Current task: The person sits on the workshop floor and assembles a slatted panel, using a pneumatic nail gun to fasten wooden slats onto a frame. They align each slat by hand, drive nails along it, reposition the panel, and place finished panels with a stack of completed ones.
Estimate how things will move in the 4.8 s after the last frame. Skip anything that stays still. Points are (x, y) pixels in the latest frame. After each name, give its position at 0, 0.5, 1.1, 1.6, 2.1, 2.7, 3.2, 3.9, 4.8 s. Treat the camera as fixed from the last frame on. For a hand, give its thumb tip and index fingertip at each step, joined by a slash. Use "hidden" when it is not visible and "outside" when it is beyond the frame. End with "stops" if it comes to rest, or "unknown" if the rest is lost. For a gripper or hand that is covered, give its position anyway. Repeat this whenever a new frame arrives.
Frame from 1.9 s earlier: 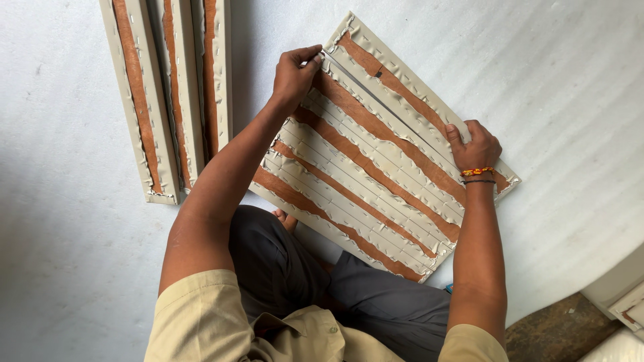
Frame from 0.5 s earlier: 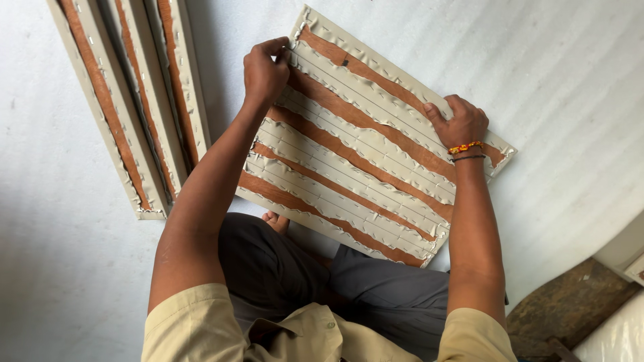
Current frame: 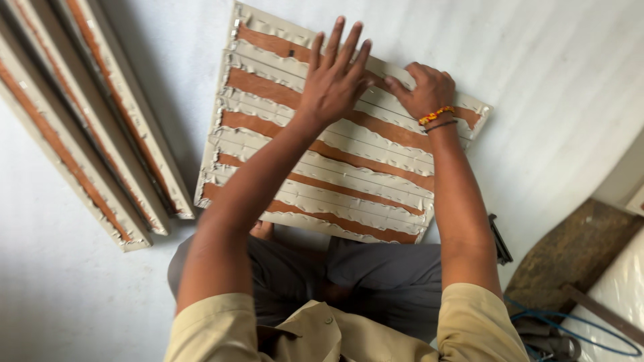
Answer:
beige and brown slatted panel: (330, 136) (331, 140) (335, 144) (336, 144) (335, 141) (338, 129) (316, 138) (298, 133) (297, 131)
left hand: (370, 79)/(367, 41) (389, 71)/(377, 45) (381, 77)/(365, 62) (382, 76)/(360, 68) (390, 76)/(370, 59) (398, 68)/(374, 55) (392, 66)/(369, 50) (368, 65)/(377, 41) (372, 59)/(377, 38)
right hand: (386, 79)/(408, 77) (443, 77)/(457, 67) (475, 107)/(477, 101) (475, 111)/(475, 108) (468, 138)/(467, 144) (478, 127)/(481, 128) (229, 38)/(224, 1) (224, 38)/(236, 16) (231, 45)/(232, 29)

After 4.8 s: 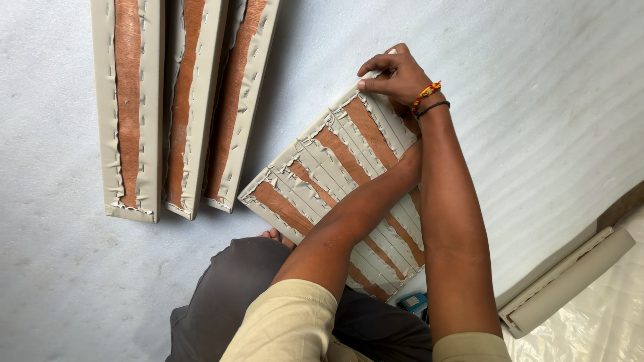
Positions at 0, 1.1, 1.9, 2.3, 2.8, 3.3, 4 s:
beige and brown slatted panel: (352, 179) (358, 189) (375, 202) (385, 202) stops
left hand: (437, 158)/(446, 144) (446, 175)/(443, 147) (428, 171)/(417, 158) (428, 173)/(417, 158) (428, 174)/(418, 158) (430, 172)/(419, 160) (433, 184)/(427, 164)

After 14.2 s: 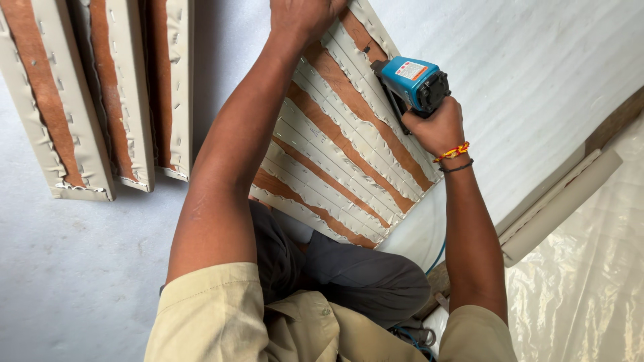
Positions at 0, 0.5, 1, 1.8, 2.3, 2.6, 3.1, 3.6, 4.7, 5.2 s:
beige and brown slatted panel: hidden hidden hidden (338, 134) (340, 133) (338, 132) (334, 132) (337, 131) (344, 145) (350, 140)
blue pneumatic nail gun: (411, 85) (377, 57) (374, 57) (383, 78) (358, 31) (355, 28) (384, 60) (449, 221) (424, 249) (424, 249)
right hand: (407, 112)/(411, 109) (379, 89)/(383, 85) (378, 88)/(384, 82) (386, 106)/(396, 93) (362, 68)/(369, 55) (360, 67)/(368, 55) (388, 96)/(397, 74) (441, 240)/(453, 230) (387, 243)/(399, 216) (384, 237)/(392, 218)

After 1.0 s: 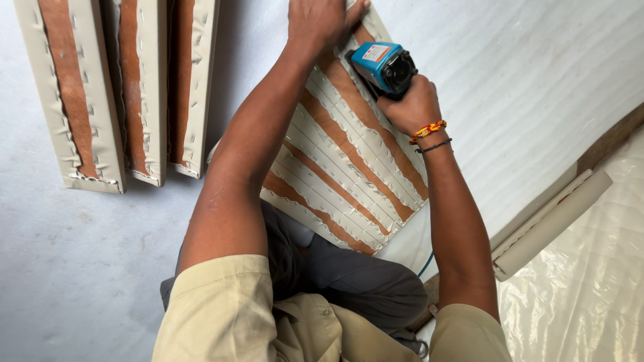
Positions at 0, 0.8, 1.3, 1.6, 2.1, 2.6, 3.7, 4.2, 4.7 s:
beige and brown slatted panel: hidden (344, 141) (345, 140) (344, 139) (339, 139) (342, 138) (349, 153) (355, 148) (344, 150)
blue pneumatic nail gun: (382, 69) (390, 90) (370, 45) (366, 42) (392, 73) (446, 232) (428, 265) stops
right hand: (385, 99)/(391, 94) (391, 116)/(401, 104) (371, 79)/(378, 67) (369, 78)/(378, 67) (395, 107)/(404, 86) (439, 250)/(451, 241) (386, 251)/(398, 224) (383, 244)/(391, 226) (422, 275)/(422, 269)

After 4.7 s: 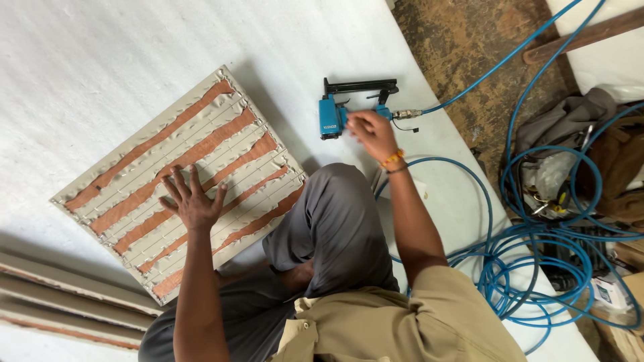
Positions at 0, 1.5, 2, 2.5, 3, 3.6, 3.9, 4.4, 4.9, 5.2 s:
beige wrapped wooden slat: hidden outside outside outside (234, 105) (183, 145) (187, 152) (130, 180) (57, 236) (47, 315)
left hand: (225, 184)/(190, 165) (282, 115)/(252, 93) (278, 116)/(252, 91) (281, 114)/(250, 96) (175, 128)/(217, 76) (152, 196)/(181, 137) (169, 182)/(199, 143) (123, 207)/(138, 180) (78, 235)/(56, 250) (53, 283)/(15, 303)
right hand: (351, 125)/(348, 120) outside outside outside (396, 181)/(399, 191) (364, 207)/(367, 203) (355, 218)/(360, 204) (293, 240)/(287, 200) (179, 258)/(166, 230) (184, 286)/(168, 274)

